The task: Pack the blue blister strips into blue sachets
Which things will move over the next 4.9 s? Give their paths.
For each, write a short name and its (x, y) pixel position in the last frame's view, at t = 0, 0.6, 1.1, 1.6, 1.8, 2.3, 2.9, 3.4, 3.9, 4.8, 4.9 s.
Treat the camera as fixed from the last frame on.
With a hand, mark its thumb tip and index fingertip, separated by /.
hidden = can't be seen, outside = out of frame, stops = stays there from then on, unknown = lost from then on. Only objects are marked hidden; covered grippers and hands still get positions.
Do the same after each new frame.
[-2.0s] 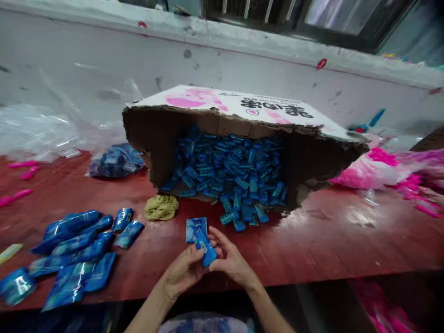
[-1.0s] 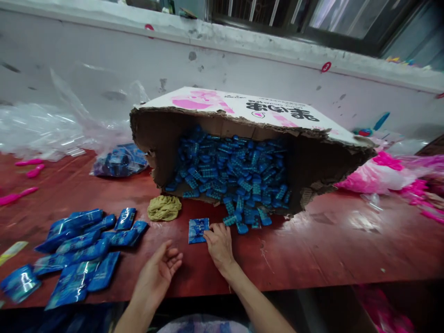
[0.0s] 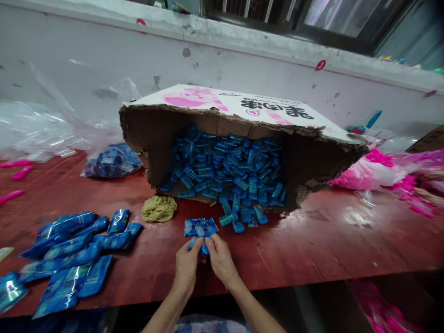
blue sachet: (199, 245) (200, 242) (203, 238) (202, 240) (202, 240) (205, 244) (209, 248) (208, 244) (111, 235) stops
blue sachet: hidden hidden hidden hidden hidden hidden hidden hidden (203, 230) (200, 240) (200, 240)
blue blister strip: (226, 219) (224, 224) (224, 238) (219, 242) (217, 241) (216, 250) hidden hidden hidden hidden hidden
blue blister strip: (238, 227) (243, 233) (250, 242) (246, 242) stops
left hand: (203, 238)/(203, 242) (199, 237)/(201, 246) (198, 236)/(202, 244) (196, 236)/(201, 244) (196, 236)/(201, 243) (202, 238)/(201, 240) (206, 248)/(214, 240) (207, 244)/(212, 244) (112, 245)/(133, 234) (206, 239)/(205, 241) (207, 238)/(205, 241)
right hand: (208, 238)/(206, 248) (225, 225)/(224, 221) (219, 242)/(221, 230) (217, 248)/(215, 234) (216, 248)/(213, 234) (217, 251)/(210, 234) (211, 279)/(211, 228) (204, 264)/(208, 230) (212, 231)/(208, 232) (209, 237)/(207, 245) (210, 236)/(208, 245)

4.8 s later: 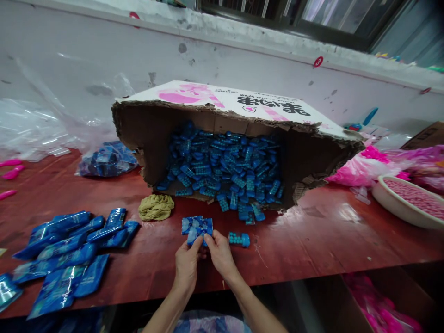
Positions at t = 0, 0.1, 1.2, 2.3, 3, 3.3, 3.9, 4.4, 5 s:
blue sachet: (197, 238) (197, 238) (201, 240) (201, 242) (201, 240) (206, 244) (201, 238) (143, 229) (143, 229)
blue sachet: hidden hidden hidden hidden hidden hidden hidden (200, 225) (198, 239)
blue blister strip: (239, 240) (239, 240) (228, 243) (220, 244) (212, 253) hidden hidden hidden hidden
left hand: (203, 237)/(202, 239) (204, 236)/(203, 239) (200, 239)/(201, 244) (196, 238)/(201, 246) (202, 238)/(201, 238) (205, 242)/(209, 241) (198, 239)/(203, 236) (168, 248)/(170, 245) (202, 239)/(200, 241)
right hand: (206, 235)/(204, 243) (207, 234)/(205, 243) (217, 246)/(218, 231) (214, 252)/(211, 235) (212, 255)/(206, 242) (214, 257)/(215, 228) (212, 247)/(209, 230) (209, 229)/(206, 229) (205, 237)/(203, 241)

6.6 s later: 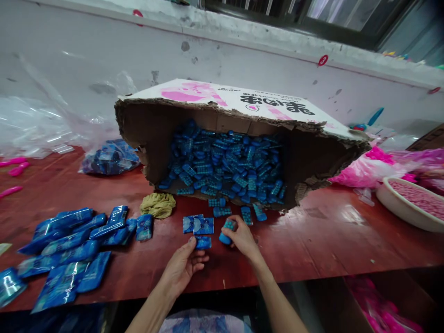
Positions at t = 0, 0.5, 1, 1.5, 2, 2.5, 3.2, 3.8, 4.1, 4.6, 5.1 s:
blue sachet: (144, 228) (144, 228) (144, 228) (144, 228) (144, 228) (144, 228) (144, 228) (144, 228) (144, 228) (144, 228) (136, 221)
blue sachet: (201, 242) (201, 244) (200, 242) (200, 243) (204, 247) (206, 253) (156, 240) (123, 226) (123, 240) (114, 248) (114, 248)
blue sachet: hidden hidden hidden hidden hidden (203, 226) (203, 226) (194, 233) (195, 233) (199, 237) (195, 234)
blue blister strip: (228, 231) (226, 243) (225, 240) (215, 252) (213, 254) hidden hidden hidden hidden hidden hidden
left hand: (198, 239)/(200, 245) (198, 240)/(199, 245) (194, 238)/(197, 245) (195, 237)/(197, 242) (203, 240)/(202, 239) (205, 251)/(212, 240) (148, 238)/(159, 232) (98, 226)/(128, 216) (128, 236)/(132, 234) (161, 240)/(157, 224) (154, 239)/(146, 223)
right hand: (223, 228)/(226, 222) (224, 238)/(224, 226) (221, 245)/(222, 229) (215, 258)/(209, 239) (209, 260)/(207, 237) (214, 264)/(214, 230) (206, 246)/(201, 237) (203, 236)/(201, 239) (205, 240)/(202, 240) (208, 245)/(204, 246) (211, 240)/(206, 239)

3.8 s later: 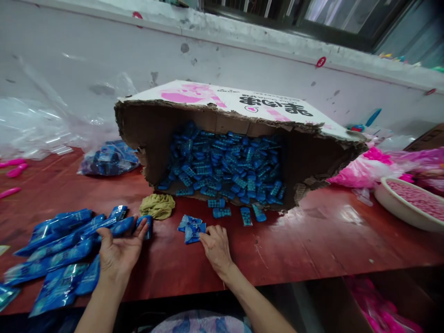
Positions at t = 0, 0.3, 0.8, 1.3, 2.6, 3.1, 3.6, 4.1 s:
blue sachet: (146, 227) (146, 227) (146, 227) (135, 221) stops
blue sachet: (123, 227) (122, 241) (114, 250) stops
blue sachet: (194, 233) (194, 234) (199, 237) (195, 235) (197, 235) (197, 239) stops
blue blister strip: (222, 213) (222, 213) (222, 213) (222, 213) (222, 213) (217, 216) (223, 233) (219, 240)
left hand: (98, 227)/(128, 216) (127, 237)/(131, 235) (161, 241)/(157, 224) (153, 239)/(146, 224) (201, 239)/(199, 243) (195, 240)/(194, 250) (193, 243)/(195, 250) (191, 243)/(194, 252)
right hand: (203, 236)/(201, 240) (205, 240)/(202, 241) (208, 245)/(203, 247) (211, 241)/(205, 240) (208, 232)/(211, 245) (218, 222)/(216, 215) (225, 229)/(224, 218) (220, 242)/(226, 227)

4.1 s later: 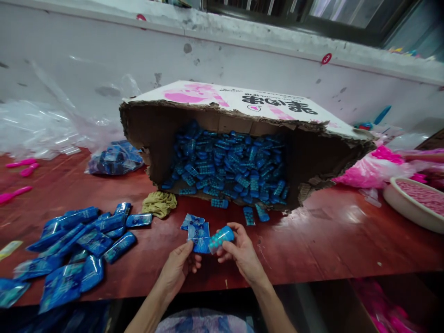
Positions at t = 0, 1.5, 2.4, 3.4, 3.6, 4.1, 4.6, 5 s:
blue sachet: (199, 240) (202, 254) (151, 240) (128, 224) stops
blue blister strip: (249, 216) (249, 216) (249, 216) (249, 216) (249, 216) (249, 216) (249, 216) (238, 215)
left hand: (194, 242)/(197, 250) (199, 255)/(206, 243) (139, 242)/(150, 234) (190, 240)/(186, 240) (196, 240)/(193, 238) (203, 238)/(203, 240) (205, 239)/(203, 244) (202, 242)/(200, 251)
right hand: (223, 241)/(228, 226) (211, 267)/(217, 228) (202, 248)/(199, 238) (207, 229)/(206, 232) (206, 236)/(204, 241) (206, 236)/(206, 245) (217, 228)/(218, 237) (237, 219)/(240, 210)

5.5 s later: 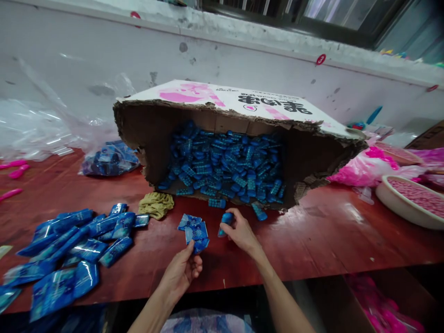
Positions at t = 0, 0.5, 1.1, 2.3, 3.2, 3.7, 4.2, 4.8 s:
blue sachet: (197, 239) (197, 239) (196, 241) (196, 240) (200, 250) (203, 252) (202, 250) (114, 239)
blue blister strip: (225, 224) (223, 236) (217, 243) (218, 241) (210, 257) hidden hidden hidden
left hand: (196, 241)/(198, 251) (194, 240)/(195, 249) (193, 240)/(195, 250) (192, 239)/(196, 247) (198, 245)/(203, 240) (203, 244)/(207, 246) (204, 251)/(208, 246) (101, 251)/(126, 238)
right hand: (223, 224)/(224, 214) (226, 243)/(226, 228) (223, 251)/(217, 238) (221, 251)/(222, 233) (211, 258)/(209, 239) (203, 273)/(209, 232) (209, 258)/(209, 233) (202, 237)/(198, 231)

